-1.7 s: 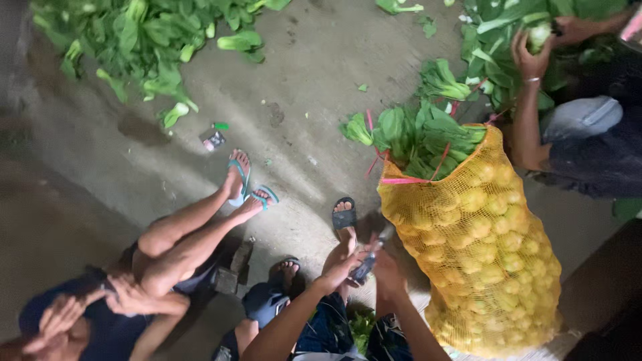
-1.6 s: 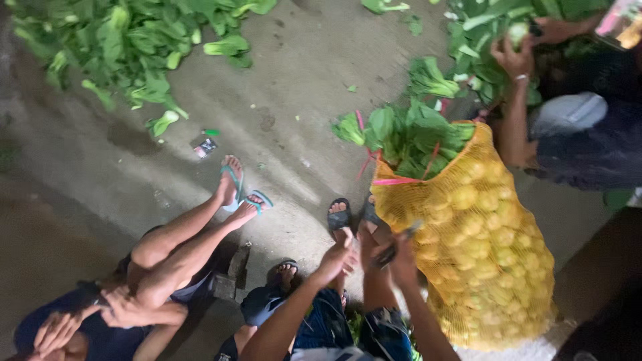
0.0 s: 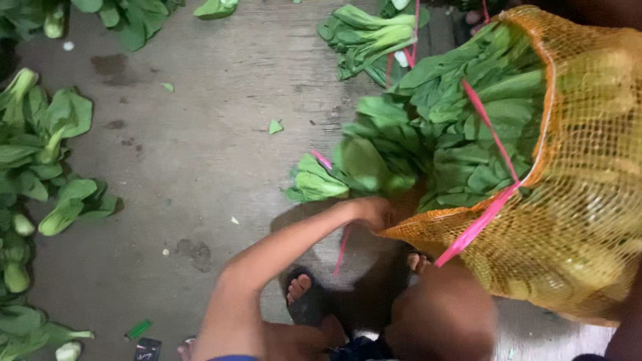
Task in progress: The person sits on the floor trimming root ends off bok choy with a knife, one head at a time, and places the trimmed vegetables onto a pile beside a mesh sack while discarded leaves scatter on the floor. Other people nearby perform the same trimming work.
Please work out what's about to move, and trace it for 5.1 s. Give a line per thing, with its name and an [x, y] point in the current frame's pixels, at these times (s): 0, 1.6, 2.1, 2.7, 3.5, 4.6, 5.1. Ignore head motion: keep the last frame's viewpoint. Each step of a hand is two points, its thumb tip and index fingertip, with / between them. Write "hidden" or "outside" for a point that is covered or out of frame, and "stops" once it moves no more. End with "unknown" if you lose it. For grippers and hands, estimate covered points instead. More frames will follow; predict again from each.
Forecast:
black-handled knife: hidden hidden [433, 107] [410, 127] [361, 234] [384, 205] [439, 144]
small slender bok choy: hidden [320, 211] [324, 203] [284, 202] [346, 228] [350, 239] [409, 201]
left hand: [385, 236]/[401, 227] [317, 189]/[307, 173] [320, 189]/[313, 166] [291, 198]/[290, 178] [365, 243]/[352, 219] [344, 231]/[351, 214] [353, 228]/[347, 213]
right hand: outside [557, 142]/[530, 132] [448, 140]/[442, 131] [422, 156]/[417, 127] [370, 243]/[379, 216] [384, 222]/[383, 211] [425, 168]/[419, 165]

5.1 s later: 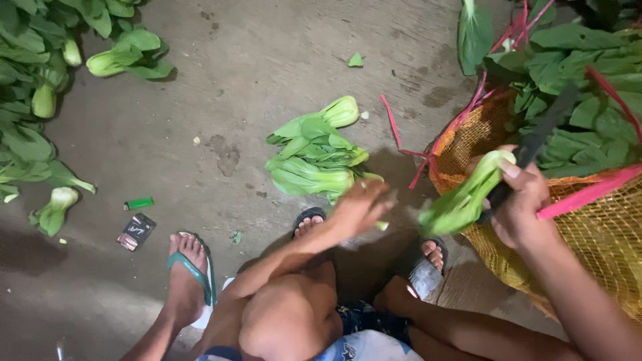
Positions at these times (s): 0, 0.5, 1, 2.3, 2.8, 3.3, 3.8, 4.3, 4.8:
black-handled knife: [532, 145] [497, 161] [415, 201] [424, 203] [439, 186] [550, 148] [445, 189] [444, 180] [474, 201]
small slender bok choy: [468, 194] [464, 203] [434, 217] [433, 220] [438, 209] [506, 177] [429, 212] [47, 38] hidden
small leafy bok choy: [336, 153] [350, 144] [379, 213] [388, 210] [389, 223] [458, 204] [402, 241] [119, 88] [70, 71]
left hand: [384, 206]/[383, 189] [366, 143]/[362, 134] [380, 190]/[392, 187] [385, 196]/[390, 177] [377, 207]/[388, 196] [385, 204]/[396, 197] [411, 244]/[418, 210] [190, 120]/[208, 96] [382, 188]/[378, 161]
right hand: [505, 165]/[496, 161] [456, 195]/[467, 183] [424, 229]/[436, 195] [426, 231]/[435, 203] [427, 220]/[433, 193] [481, 177]/[496, 162] [416, 207]/[421, 185] [444, 196]/[440, 192] [472, 196]/[466, 189]

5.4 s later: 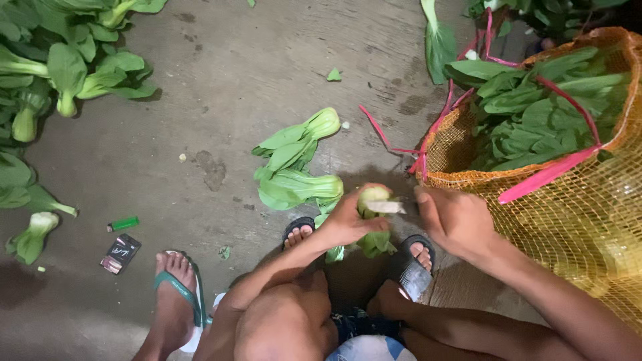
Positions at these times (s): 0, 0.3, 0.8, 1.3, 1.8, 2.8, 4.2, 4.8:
black-handled knife: [401, 208] [398, 217] [399, 212] [421, 183] [425, 187] [396, 209] [445, 165] [429, 161]
small bok choy: [373, 211] [376, 210] [372, 214] [356, 215] [47, 116] stops
medium pale bok choy: [301, 189] [301, 189] [301, 189] [301, 189] [301, 189] [366, 191] outside hidden
left hand: [387, 225]/[385, 198] [392, 231]/[388, 211] [392, 239]/[382, 207] [358, 193]/[361, 186] [268, 157]/[263, 153] [372, 219]/[359, 173] [229, 39]/[266, 18] [327, 138]/[311, 110]
right hand: [423, 197]/[418, 193] [417, 206]/[416, 205] [417, 202]/[422, 206] [438, 181]/[435, 205] [436, 175]/[428, 211] [414, 196]/[414, 198] [455, 144]/[440, 179] [425, 170]/[416, 175]

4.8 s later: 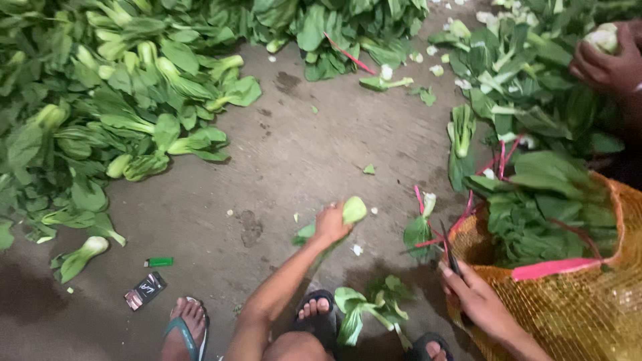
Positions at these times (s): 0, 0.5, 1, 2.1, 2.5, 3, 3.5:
black-handled knife: [451, 263] [433, 283] [422, 289] [505, 266] outside outside outside
medium bok choy with thick bulb: [343, 216] [391, 258] [400, 266] [335, 44] hidden hidden hidden
left hand: [358, 226]/[348, 200] [406, 286]/[394, 242] [413, 298]/[395, 252] [274, 96]/[288, 76] [403, 165]/[413, 167] [512, 255]/[529, 254] [521, 279]/[523, 274]
right hand: [447, 271]/[439, 275] [450, 280]/[451, 279] [440, 287]/[448, 288] [520, 250]/[492, 278] outside outside outside

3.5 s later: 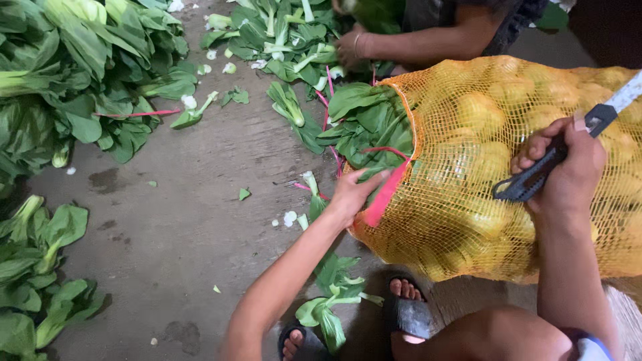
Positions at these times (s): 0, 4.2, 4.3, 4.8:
left hand: [385, 175]/[388, 169] [225, 165]/[204, 191] [236, 165]/[209, 191] [233, 167]/[216, 190]

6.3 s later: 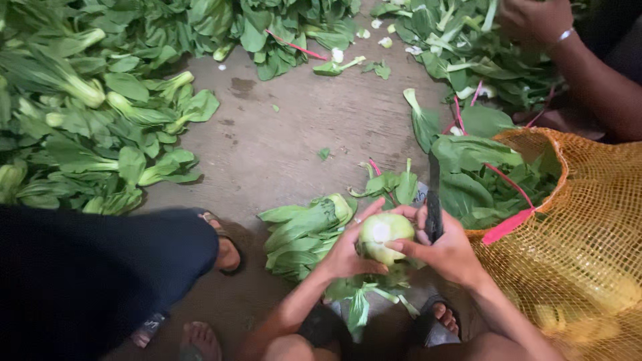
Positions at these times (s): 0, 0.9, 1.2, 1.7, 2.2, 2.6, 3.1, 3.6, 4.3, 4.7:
black-handled knife: [433, 206] [412, 246] [399, 242] [403, 242] [404, 247] [429, 197] [416, 227] [445, 211] [441, 207] [438, 204]
large bok choy: [385, 239] [377, 225] [373, 225] [377, 226] [378, 232] [386, 258] [368, 226] [406, 216] [426, 209] [372, 241]
left hand: [387, 272]/[386, 205] [390, 254]/[365, 202] [382, 250]/[358, 206] [383, 256]/[361, 209] [380, 263]/[361, 214] [381, 280]/[368, 225] [386, 257]/[359, 202] [380, 225]/[383, 202] [346, 246]/[341, 218] [351, 251]/[375, 248]
right hand: [397, 247]/[424, 230] [421, 260]/[435, 233] [407, 249]/[421, 224] [410, 253]/[426, 231] [411, 254]/[430, 236] [434, 211]/[456, 210] [410, 249]/[411, 220] [419, 233]/[418, 195] [430, 209]/[426, 196] [423, 213]/[419, 204]

